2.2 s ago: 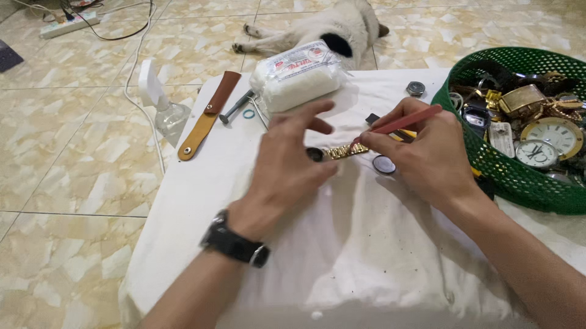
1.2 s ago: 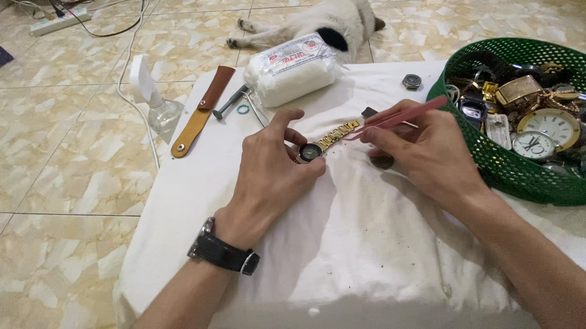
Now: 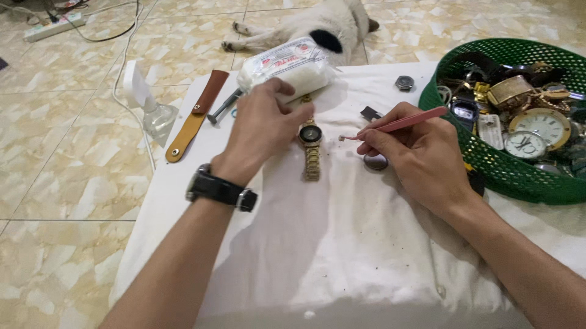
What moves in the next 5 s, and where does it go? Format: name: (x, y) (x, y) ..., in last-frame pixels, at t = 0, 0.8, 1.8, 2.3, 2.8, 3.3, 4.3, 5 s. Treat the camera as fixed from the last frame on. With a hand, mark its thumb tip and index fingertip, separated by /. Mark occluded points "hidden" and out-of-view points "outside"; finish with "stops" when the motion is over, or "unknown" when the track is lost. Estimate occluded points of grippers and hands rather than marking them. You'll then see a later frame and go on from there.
pink tweezers: (395, 124) (360, 136) (371, 134) (370, 134) (365, 142) (364, 140) (382, 116) (377, 124)
left hand: (314, 109)/(297, 95) (309, 138)/(313, 107) (322, 166)/(295, 101) (320, 167)/(289, 125) (312, 133)/(303, 106) (311, 134)/(303, 114) (310, 133)/(303, 117) (318, 154)/(331, 112)
right hand: (365, 132)/(367, 136) (332, 152)/(330, 153) (339, 148)/(339, 153) (340, 148)/(341, 151) (333, 160)/(331, 161) (333, 157)/(333, 157) (355, 129)/(361, 141) (348, 133)/(353, 140)

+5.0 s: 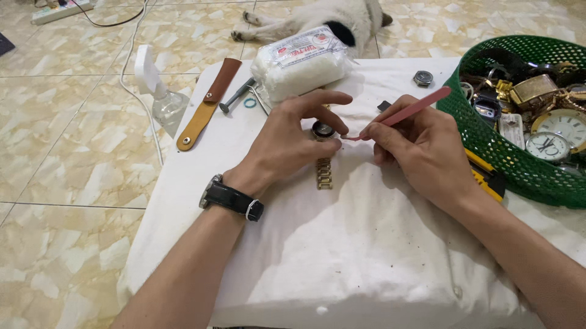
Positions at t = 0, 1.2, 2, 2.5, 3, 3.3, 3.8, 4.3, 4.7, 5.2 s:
pink tweezers: (399, 116) (376, 126) (378, 141) (382, 128) (380, 136) (380, 129) (385, 127) (381, 118) (364, 119) (371, 115)
left hand: (336, 145)/(352, 102) (328, 124)/(326, 102) (328, 124)/(328, 105) (329, 126)/(329, 108) (328, 125)/(328, 108) (327, 124)/(328, 108) (329, 147)/(333, 106) (314, 122)/(326, 104) stops
right hand: (368, 125)/(373, 132) (343, 139)/(347, 147) (347, 154)/(346, 162) (349, 143)/(350, 150) (347, 153)/(348, 158) (352, 146)/(353, 155) (356, 139)/(356, 148) (350, 128)/(353, 139) (335, 131)/(343, 144) (343, 130)/(347, 142)

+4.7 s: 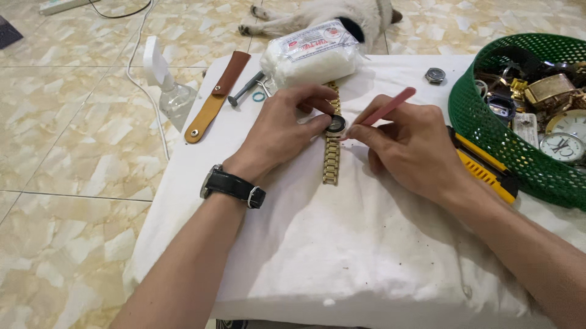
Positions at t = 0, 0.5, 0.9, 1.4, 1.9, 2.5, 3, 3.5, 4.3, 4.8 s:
pink tweezers: (377, 114) (384, 110) (376, 111) (375, 107) (389, 110) (389, 110) (388, 110) (391, 109) (377, 114) (381, 113)
right hand: (347, 126)/(355, 139) (354, 124)/(358, 137) (350, 124)/(350, 133) (347, 122)/(347, 128) (362, 123)/(361, 133) (360, 122)/(361, 130) (362, 119)/(362, 129) (359, 123)/(362, 132) (343, 130)/(348, 133) (350, 127)/(351, 131)

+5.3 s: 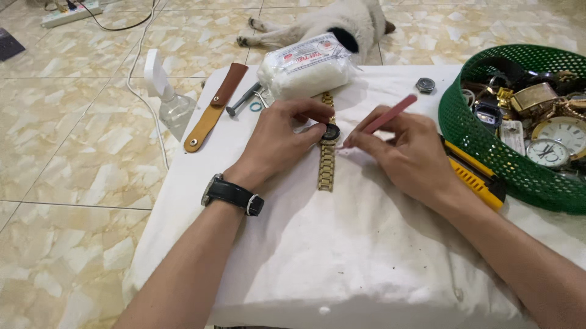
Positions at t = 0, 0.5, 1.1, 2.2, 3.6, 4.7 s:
pink tweezers: (378, 122) (379, 127) (385, 120) (383, 122) (380, 125) (380, 135)
left hand: (318, 128)/(334, 116) (320, 127)/(332, 113) (327, 141)/(329, 111) (333, 148)/(334, 108) stops
right hand: (351, 133)/(350, 140) (350, 141)/(350, 148) (354, 134)/(358, 140) (356, 136)/(355, 142) (352, 139)/(352, 141) (350, 149)/(351, 152)

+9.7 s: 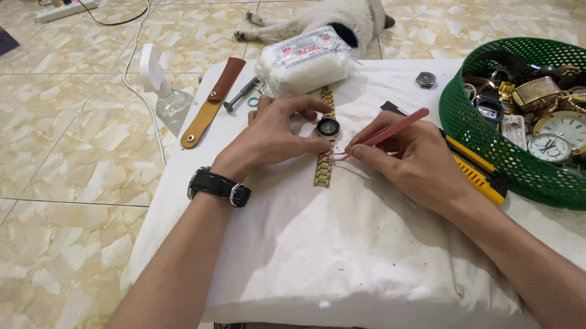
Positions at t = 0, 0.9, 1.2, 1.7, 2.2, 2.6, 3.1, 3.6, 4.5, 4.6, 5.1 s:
pink tweezers: (382, 135) (400, 107) (395, 118) (385, 110) (366, 127) (356, 153) (353, 154) (350, 157) stops
left hand: (329, 145)/(333, 112) (334, 129)/(334, 111) (341, 124)/(337, 121) (334, 114)/(333, 116) (341, 126)/(334, 122) (330, 125)/(330, 112) (333, 139)/(333, 113) (335, 141)/(333, 115) (334, 142)/(332, 115) (336, 142)/(332, 114) (338, 152)/(335, 114)
right hand: (350, 150)/(351, 152) (380, 115)/(372, 101) (374, 114)/(359, 114) (382, 109)/(406, 80) (362, 134)/(357, 125) (361, 161)/(358, 151) (357, 156)/(354, 153) (357, 159)/(353, 158) (360, 154)/(359, 155) (359, 159)/(358, 161) (358, 157)/(360, 162)

